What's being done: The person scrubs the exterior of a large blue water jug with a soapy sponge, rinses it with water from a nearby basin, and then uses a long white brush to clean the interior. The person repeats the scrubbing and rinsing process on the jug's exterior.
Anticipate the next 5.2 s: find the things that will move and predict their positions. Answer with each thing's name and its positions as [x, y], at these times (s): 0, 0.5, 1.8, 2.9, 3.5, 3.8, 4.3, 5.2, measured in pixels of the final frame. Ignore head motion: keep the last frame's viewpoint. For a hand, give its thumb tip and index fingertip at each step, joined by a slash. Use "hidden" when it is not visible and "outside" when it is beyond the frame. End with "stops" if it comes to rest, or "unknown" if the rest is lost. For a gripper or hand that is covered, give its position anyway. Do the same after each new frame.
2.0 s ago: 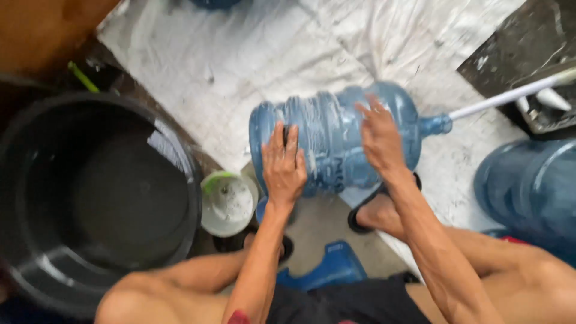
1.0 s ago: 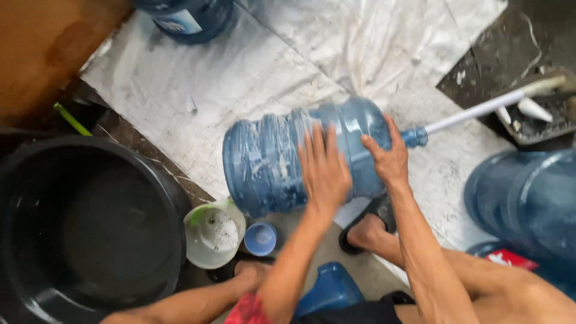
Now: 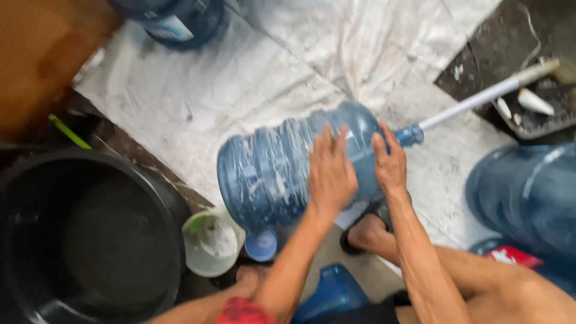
large blue water jug: [301, 167] [304, 177] [310, 223] [326, 198] [314, 191] [311, 205] [320, 225] [320, 202]
long white-handled brush: [445, 115] [449, 139] [489, 238] [516, 160] [493, 167] [499, 185] [510, 184] [508, 185]
small rectangular scrubbing sponge: hidden hidden [301, 127] [278, 133] [260, 140] [270, 240] [256, 213] [248, 246]
left hand: [345, 162]/[346, 133] [365, 198]/[374, 168] [302, 135]/[307, 115] [286, 155]/[284, 129] [273, 158]/[264, 132] [277, 237]/[257, 223] [271, 219]/[256, 199] [254, 252]/[236, 236]
right hand: [378, 145]/[383, 133] [383, 144]/[403, 162] [408, 232]/[420, 212] [454, 169]/[448, 168] [442, 176]/[437, 177] [451, 183]/[440, 178] [460, 186]/[446, 182] [452, 169]/[461, 186]

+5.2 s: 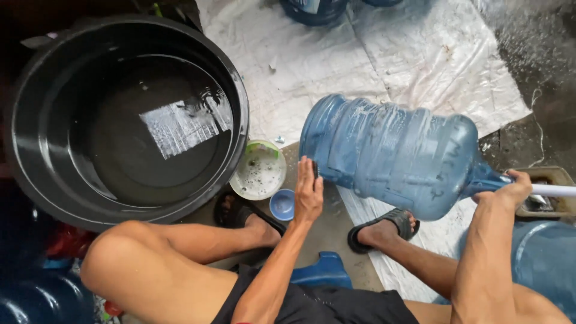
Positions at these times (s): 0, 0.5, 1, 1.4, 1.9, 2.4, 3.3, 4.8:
large blue water jug: [396, 155] [393, 150] [393, 158] [390, 149] [394, 151] [383, 153] [384, 156] [406, 150]
long white-handled brush: [547, 190] [564, 186] [559, 164] [557, 162] [555, 174] outside outside outside
small rectangular scrubbing sponge: [314, 169] [299, 145] [333, 127] [353, 137] [382, 151] [414, 166] [412, 222] hidden
left hand: [318, 175]/[307, 157] [306, 146]/[296, 131] [339, 143]/[328, 121] [335, 138]/[329, 117] [344, 151]/[338, 130] [414, 181]/[419, 154] [409, 239]/[428, 228] [431, 139]/[438, 115]
right hand: [510, 166]/[510, 183] [518, 164]/[514, 168] [522, 155]/[519, 160] [517, 156]/[513, 161] [521, 169]/[518, 176] [518, 161]/[515, 169] [519, 159]/[517, 170] [512, 125]/[518, 125]

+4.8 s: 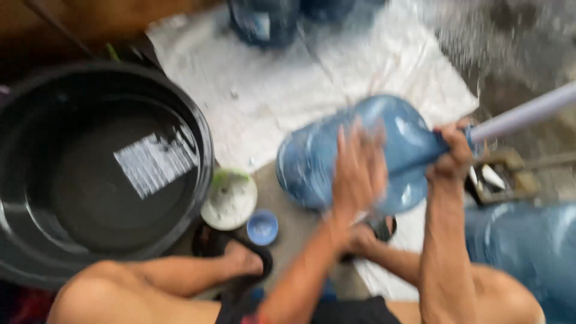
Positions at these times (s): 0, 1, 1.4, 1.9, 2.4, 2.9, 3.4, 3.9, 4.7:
large blue water jug: [356, 155] [350, 145] [321, 127] [328, 132] [318, 127] [330, 126] [314, 109] [290, 96] [293, 103]
long white-handled brush: [500, 123] [475, 111] [370, 43] [370, 85] [342, 77] [377, 61] [295, 10] stops
small rectangular scrubbing sponge: hidden [311, 99] [292, 102] [268, 106] [286, 183] [308, 233] stops
small blue plastic cup: [262, 228] [262, 228] [262, 228] [262, 228] [262, 228] [281, 211] [126, 176] [190, 97] hidden
left hand: [373, 142]/[374, 120] [326, 110]/[312, 85] [343, 166]/[349, 147] [285, 125]/[268, 109] [293, 195]/[291, 173] [271, 197]/[271, 188] [144, 190]/[108, 182] [199, 122]/[178, 103] unknown
right hand: [442, 120]/[447, 119] [385, 122]/[404, 119] [343, 94]/[353, 88] [362, 102]/[374, 100] [350, 74]/[365, 75] [334, 134]/[380, 98] [297, 72]/[340, 51] [270, 77]/[312, 52] [288, 57]/[291, 62]

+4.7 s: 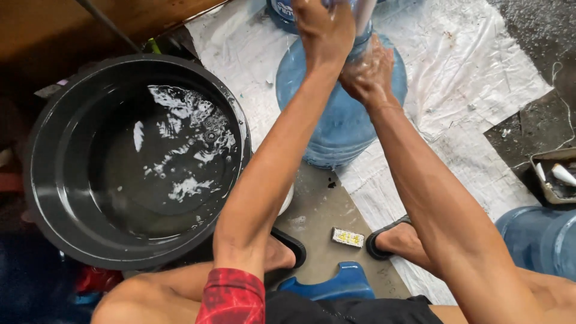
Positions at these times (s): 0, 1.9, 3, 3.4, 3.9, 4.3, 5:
large blue water jug: [340, 103] [340, 107] [349, 121] [363, 122] [365, 105] [368, 103] [375, 96]
long white-handled brush: [364, 14] [341, 25] [334, 23] [387, 23] [387, 18] [378, 30] [361, 52]
small blue plastic cup: hidden [310, 21] [262, 30] [357, 10] [238, 67] [175, 178] [220, 98]
right hand: [338, 54]/[341, 59] [321, 34]/[367, 6] [326, 43]/[351, 28] [346, 53]/[366, 20] [356, 37]/[378, 36] unknown

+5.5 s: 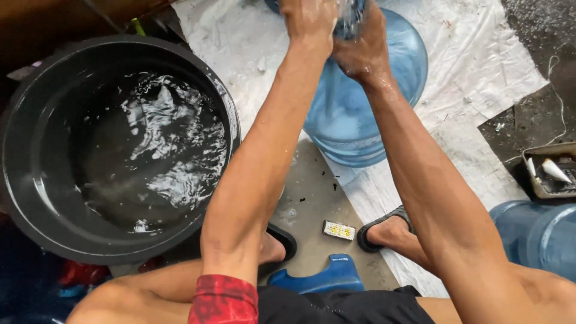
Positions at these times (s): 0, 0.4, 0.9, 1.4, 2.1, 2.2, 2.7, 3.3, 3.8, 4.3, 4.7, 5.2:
large blue water jug: [364, 95] [368, 99] [406, 130] [425, 138] [421, 134] [421, 133] [419, 132] [421, 131] [425, 127] [426, 143] [401, 165] [380, 152]
long white-handled brush: [368, 26] [370, 10] [560, 14] outside [478, 91] [478, 91] [478, 95] [479, 99] outside outside [435, 120] [429, 116]
small blue plastic cup: [288, 35] [344, 5] [161, 180] [174, 193] stops
right hand: [324, 30]/[345, 18] [343, 31]/[368, 23] [491, 42]/[494, 32] [534, 56]/[525, 41] [524, 50]/[510, 50] [523, 50]/[509, 49] [532, 54]/[523, 53] [547, 55]/[535, 58] [568, 67]/[569, 74] outside/[569, 103] [488, 85]/[499, 82] unknown

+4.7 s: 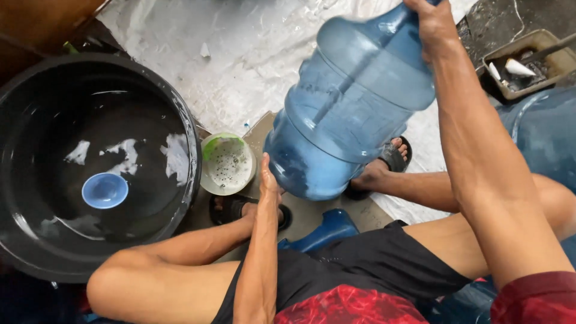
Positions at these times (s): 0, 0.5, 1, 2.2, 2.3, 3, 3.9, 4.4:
large blue water jug: [349, 106] [330, 101] [333, 96] [332, 103] [332, 102] [329, 102] [333, 101] [334, 103]
long white-handled brush: [371, 52] [362, 50] [354, 47] [363, 43] [363, 41] [364, 39] outside outside
left hand: [264, 153]/[276, 156] [255, 141]/[263, 152] [337, 167]/[316, 139] [333, 178]/[323, 144] [333, 180]/[331, 150] [352, 154]/[347, 122] [348, 161]/[348, 127] [342, 170]/[353, 142]

